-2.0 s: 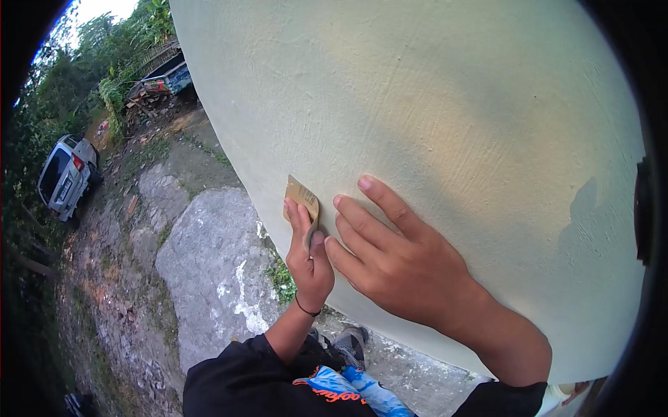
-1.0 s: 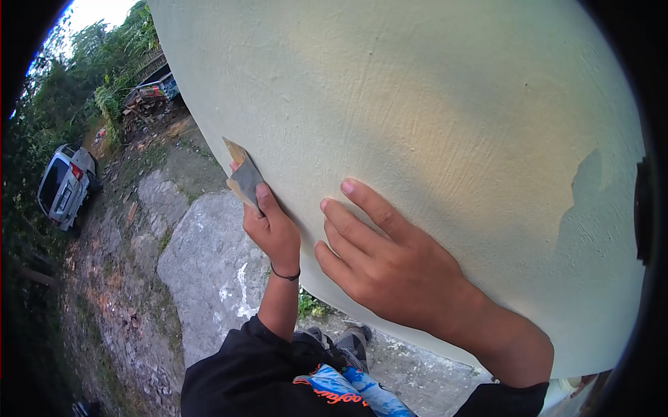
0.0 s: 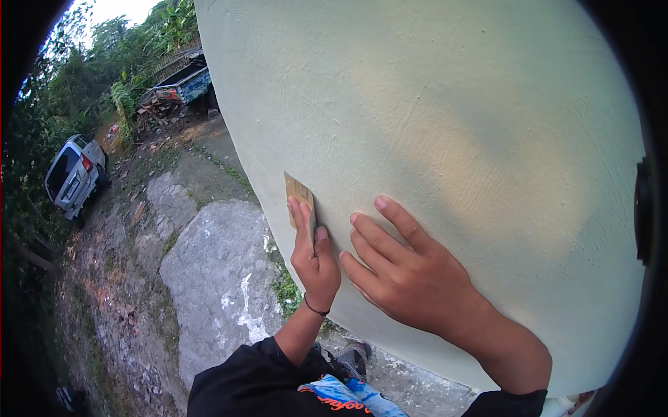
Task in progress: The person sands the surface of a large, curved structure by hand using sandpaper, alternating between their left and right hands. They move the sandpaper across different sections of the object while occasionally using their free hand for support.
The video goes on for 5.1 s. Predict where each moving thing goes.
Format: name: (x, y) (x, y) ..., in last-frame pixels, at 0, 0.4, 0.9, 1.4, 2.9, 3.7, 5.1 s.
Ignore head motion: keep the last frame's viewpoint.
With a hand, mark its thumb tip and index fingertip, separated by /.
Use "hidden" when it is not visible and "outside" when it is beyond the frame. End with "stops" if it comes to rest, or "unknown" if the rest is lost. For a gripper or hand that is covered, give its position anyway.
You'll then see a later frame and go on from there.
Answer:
tan and gray sandpaper sheet: (302, 202) (289, 192) (313, 213) (324, 230) (284, 201) (284, 196) (313, 221)
left hand: (321, 230)/(303, 202) (311, 219)/(296, 196) (330, 242)/(315, 213) (339, 255)/(327, 226) (300, 212)/(288, 192) (301, 211)/(290, 189) (324, 237)/(305, 213)

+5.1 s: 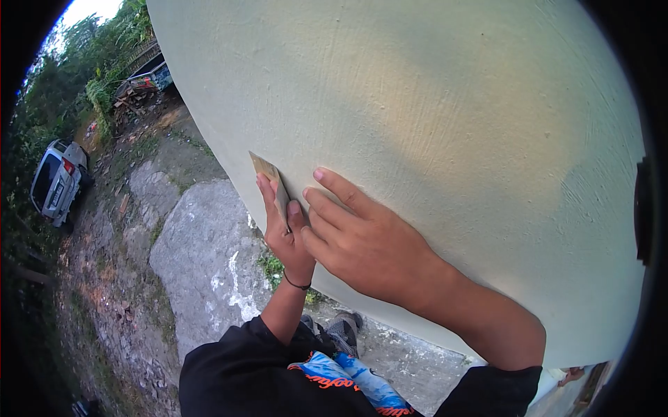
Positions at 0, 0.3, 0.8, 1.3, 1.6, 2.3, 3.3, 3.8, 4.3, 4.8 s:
tan and gray sandpaper sheet: (272, 185) (243, 169) (269, 177) (276, 180) (269, 168) (246, 152) (269, 172) (238, 170) (245, 172) (261, 186)
left hand: (285, 200)/(264, 177) (268, 187)/(255, 171) (280, 194)/(265, 170) (287, 198)/(273, 172) (279, 184)/(267, 159) (263, 170)/(251, 148) (283, 191)/(269, 165) (257, 183)/(246, 164) (261, 182)/(248, 165) (275, 198)/(255, 175)

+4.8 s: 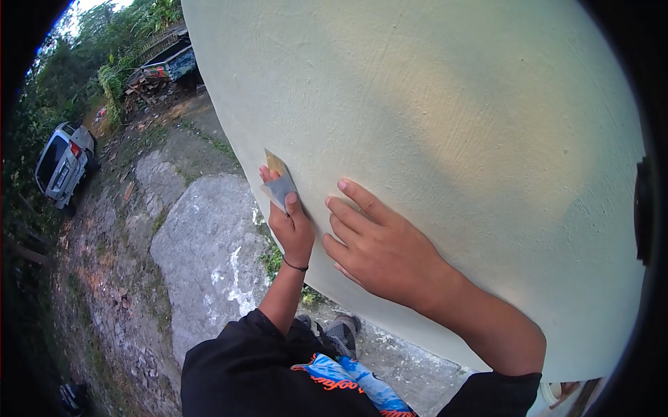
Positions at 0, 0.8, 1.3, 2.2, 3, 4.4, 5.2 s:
tan and gray sandpaper sheet: (280, 181) (279, 120) (375, 292) (519, 385) (623, 251) hidden hidden
left hand: (293, 194)/(274, 170) (306, 149)/(281, 112) (361, 292)/(364, 296) unknown
right hand: (350, 251)/(349, 233) (356, 273)/(361, 254) (453, 329)/(445, 306) (512, 392)/(523, 376) (601, 249)/(631, 199) unknown

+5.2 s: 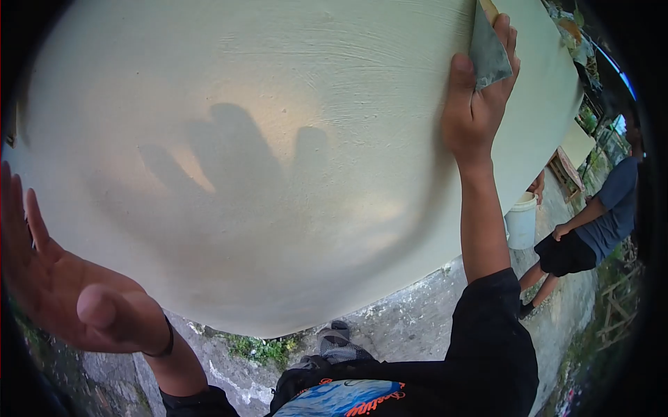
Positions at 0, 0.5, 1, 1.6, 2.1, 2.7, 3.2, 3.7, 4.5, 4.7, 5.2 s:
tan and gray sandpaper sheet: (488, 47) (478, 36) (471, 39) (414, 180) (416, 192) (456, 134) (447, 164) (482, 145) (465, 159) (533, 88) (527, 80)
right hand: (461, 58)/(483, 20) (453, 50)/(479, 16) (449, 57)/(460, 15) (389, 198)/(394, 169) (384, 212)/(409, 179) (425, 147)/(456, 108) (405, 177)/(439, 142) (452, 147)/(491, 119) (438, 170)/(459, 135) (519, 88)/(539, 77) (508, 84)/(523, 66)

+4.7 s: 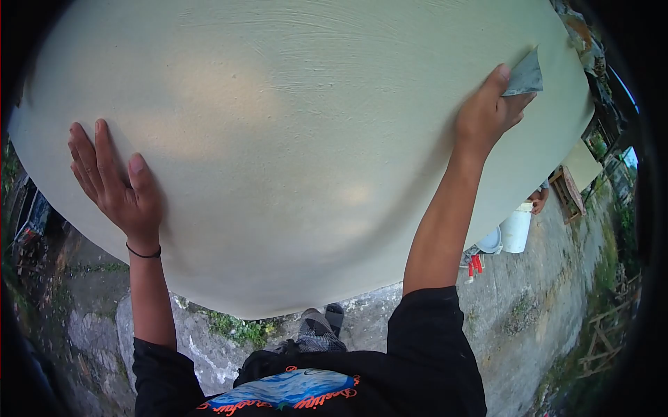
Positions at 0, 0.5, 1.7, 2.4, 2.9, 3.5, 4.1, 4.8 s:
tan and gray sandpaper sheet: (524, 75) (515, 63) (465, 121) (490, 47) (399, 89) (468, 142) (534, 78) (404, 155)
right hand: (505, 71)/(532, 66) (490, 63)/(514, 52) (437, 128)/(464, 91) (460, 44)/(494, 21) (351, 120)/(378, 67) (444, 143)/(477, 113) (504, 69)/(519, 69) (381, 162)/(399, 124)

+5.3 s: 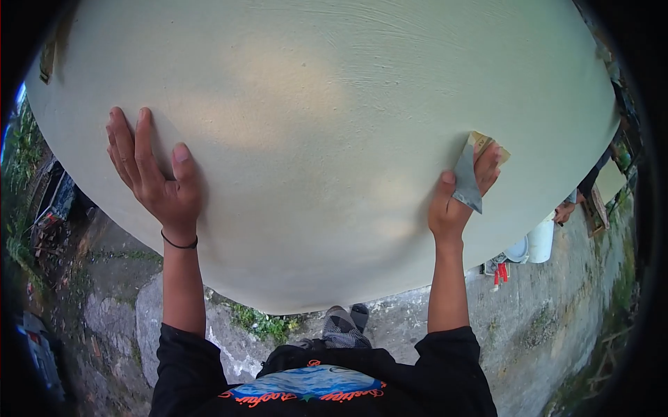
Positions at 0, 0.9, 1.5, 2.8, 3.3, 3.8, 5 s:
tan and gray sandpaper sheet: (476, 168) (419, 184) (464, 150) (404, 93) (412, 116) (462, 130) (498, 154)
right hand: (447, 173)/(476, 142) (389, 201)/(420, 169) (437, 144)/(487, 117) (381, 111)/(382, 52) (386, 147)/(378, 99) (433, 130)/(440, 93) (472, 146)/(501, 121)

